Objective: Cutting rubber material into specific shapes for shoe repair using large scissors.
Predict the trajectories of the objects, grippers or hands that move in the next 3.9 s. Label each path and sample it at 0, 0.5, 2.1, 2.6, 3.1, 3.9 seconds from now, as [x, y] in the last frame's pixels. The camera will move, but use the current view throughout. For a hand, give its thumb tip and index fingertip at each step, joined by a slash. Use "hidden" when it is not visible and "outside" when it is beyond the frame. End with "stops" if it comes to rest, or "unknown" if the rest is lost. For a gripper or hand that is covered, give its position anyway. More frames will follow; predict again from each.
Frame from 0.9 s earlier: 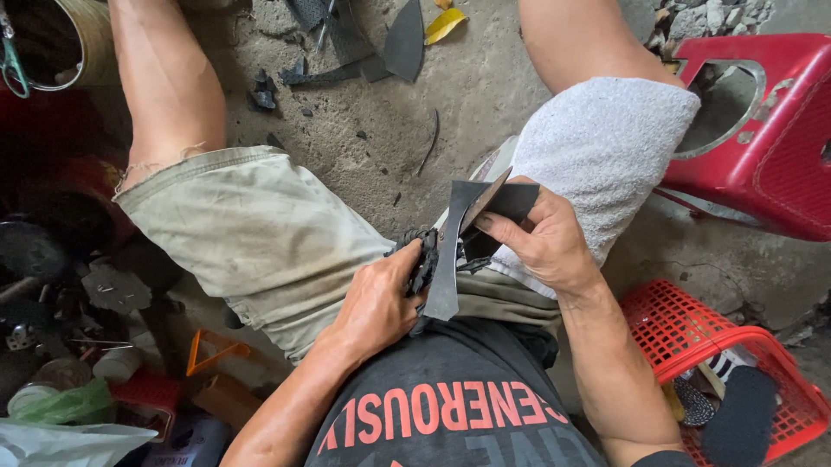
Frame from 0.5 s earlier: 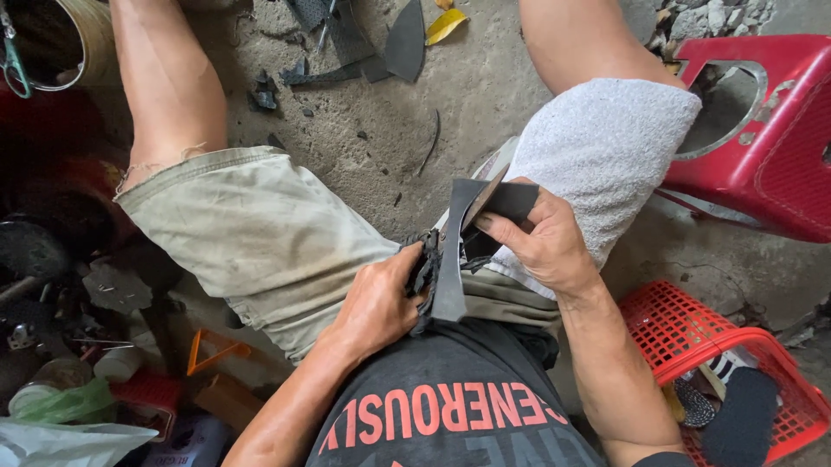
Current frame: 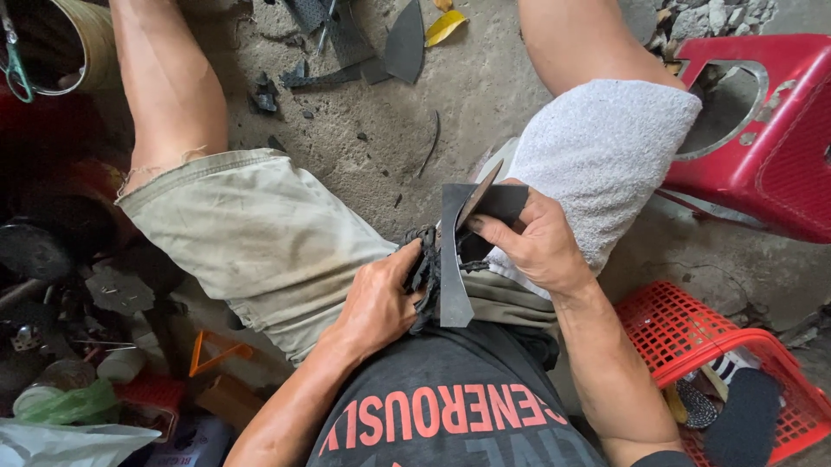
large black-handled scissors: [440, 240] [428, 201] [375, 153] stops
leaf-shaped black rubber piece: [499, 204] [473, 162] [476, 176] [521, 175] [596, 173] [657, 205]
curved black rubber offcut strip: [451, 266] [431, 215] outside stops
left hand: [420, 289]/[426, 257] [438, 244]/[424, 242] [298, 190]/[274, 166] [292, 220]/[283, 197] [329, 258]/[273, 213] outside/[147, 383]
right hand: [470, 217]/[471, 205] [451, 175]/[456, 162] [487, 171]/[509, 173] unknown

